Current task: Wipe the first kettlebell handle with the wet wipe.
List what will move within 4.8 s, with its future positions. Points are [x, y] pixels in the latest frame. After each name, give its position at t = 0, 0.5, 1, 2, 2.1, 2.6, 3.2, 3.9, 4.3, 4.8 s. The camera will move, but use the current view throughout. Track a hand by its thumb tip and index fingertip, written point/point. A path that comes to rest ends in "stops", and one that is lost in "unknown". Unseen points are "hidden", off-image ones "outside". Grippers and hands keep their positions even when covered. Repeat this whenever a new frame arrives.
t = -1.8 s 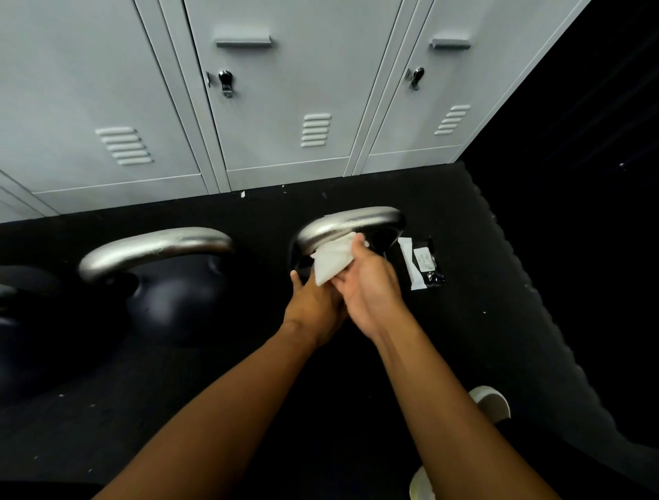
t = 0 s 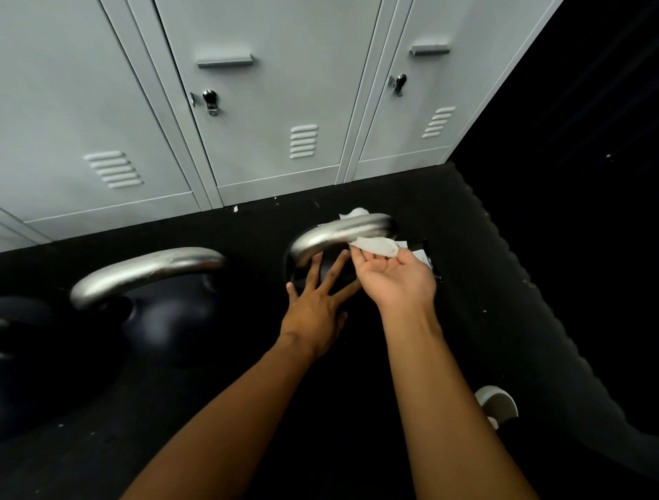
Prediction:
white wet wipe: hidden hidden [385, 247] [386, 239] [382, 241] [337, 251] [325, 254] [320, 263] [317, 261] [331, 259]
left hand: [345, 311]/[362, 271] [343, 312]/[365, 271] [344, 312]/[365, 271] [344, 312]/[366, 270] [344, 311]/[365, 270] [348, 311]/[348, 269] [345, 310]/[343, 265] [337, 312]/[348, 278] stops

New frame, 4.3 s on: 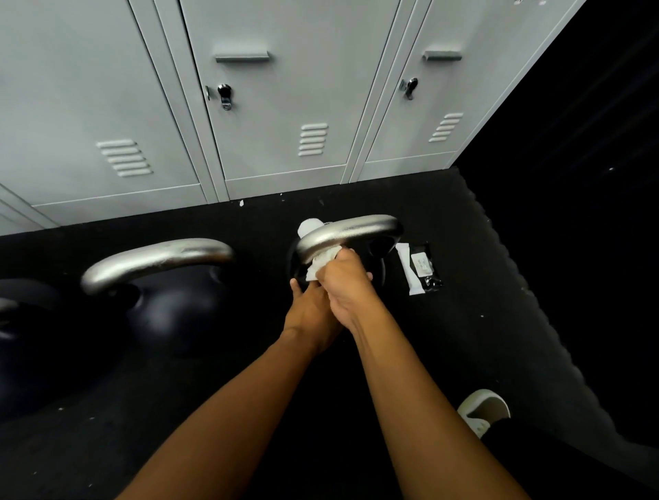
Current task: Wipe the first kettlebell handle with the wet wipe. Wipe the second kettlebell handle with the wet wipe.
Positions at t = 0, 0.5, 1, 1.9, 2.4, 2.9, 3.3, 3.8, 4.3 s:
white wet wipe: [322, 258] [337, 256] [358, 249] [389, 248] [393, 244] [398, 240] [384, 216] [310, 221] [303, 186]
left hand: [342, 307]/[350, 270] [340, 309]/[348, 273] [348, 308]/[360, 273] [345, 309]/[368, 267] unknown
right hand: [319, 275]/[320, 250] [331, 275]/[331, 243] [351, 261]/[353, 235] [378, 259]/[376, 243] unknown

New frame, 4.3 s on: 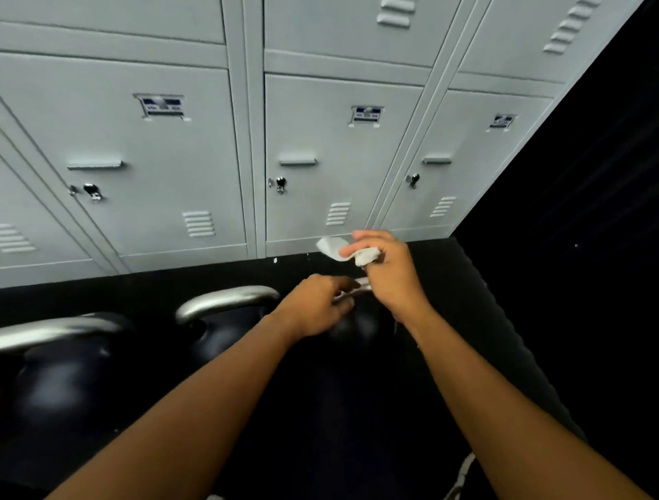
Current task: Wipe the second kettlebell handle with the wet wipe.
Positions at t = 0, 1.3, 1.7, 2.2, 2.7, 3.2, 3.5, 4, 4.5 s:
white wet wipe: [342, 249] [290, 253] [285, 294] [279, 305] [273, 304] [268, 304] [268, 308] [269, 305] [260, 303]
left hand: [352, 302]/[358, 288] [259, 366]/[258, 325] [254, 374]/[249, 325] [255, 361]/[250, 314] [254, 362]/[251, 314] stops
right hand: [370, 270]/[343, 252] [295, 252]/[297, 245] [286, 288]/[282, 276] [285, 287]/[266, 287] [268, 281]/[258, 286] [264, 282]/[255, 283] [271, 287]/[260, 282] [265, 280]/[251, 283] [258, 283]/[243, 277]

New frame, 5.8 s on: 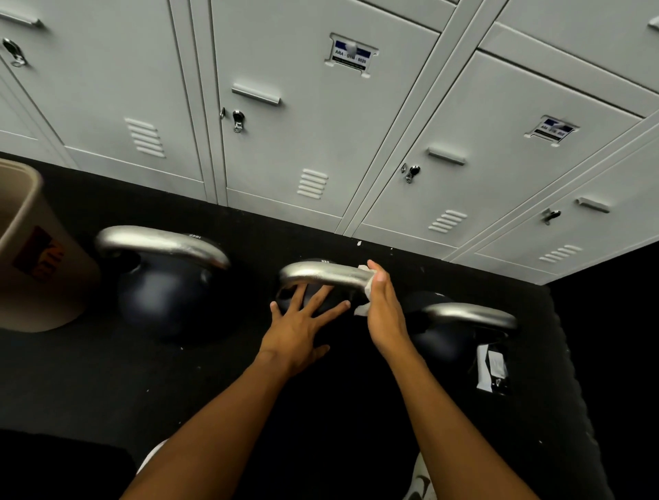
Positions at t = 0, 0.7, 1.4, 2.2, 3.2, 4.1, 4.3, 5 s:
white wet wipe: [367, 291] [346, 284] [361, 294] [341, 284] [342, 286] [342, 278] [357, 276] [319, 276]
right hand: [378, 270]/[366, 257] [358, 277]/[351, 255] [373, 280]/[369, 255] [353, 287]/[352, 262] [356, 285]/[352, 261] [350, 276]/[358, 250] [363, 263]/[355, 267] [329, 270]/[332, 244]

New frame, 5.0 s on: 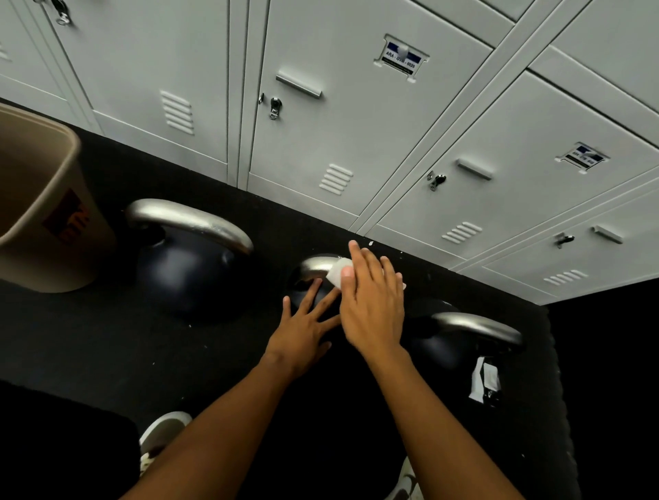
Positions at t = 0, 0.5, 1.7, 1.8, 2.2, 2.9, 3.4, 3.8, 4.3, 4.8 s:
right hand: [352, 267]/[356, 242] [334, 272]/[336, 241] [359, 263]/[358, 240] [345, 259]/[346, 234] [350, 258]/[349, 235] [336, 290]/[334, 257] [365, 279]/[372, 257] [348, 285]/[349, 254] [344, 289]/[350, 254] [345, 291]/[350, 256]

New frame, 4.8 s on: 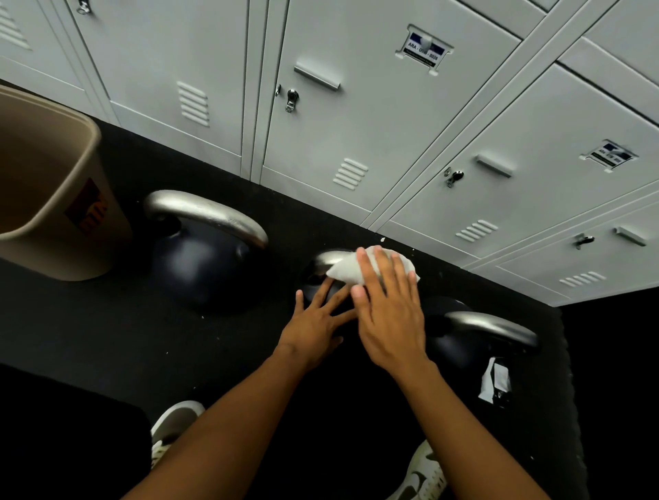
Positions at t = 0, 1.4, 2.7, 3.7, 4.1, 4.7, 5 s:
white wet wipe: [364, 267] [352, 263] [327, 261] [352, 239] [317, 268] [336, 240] [353, 240]
left hand: [342, 336]/[363, 300] [344, 334]/[359, 299] [343, 332]/[354, 300] [343, 331]/[353, 299] [342, 333]/[356, 304] [344, 329]/[349, 294] [341, 332]/[355, 304]
right hand: [360, 287]/[365, 251] [346, 278]/[345, 247] [327, 256]/[338, 247] [309, 262]/[317, 256] [318, 253]/[324, 251] [309, 275]/[313, 262] [318, 255]/[323, 252]

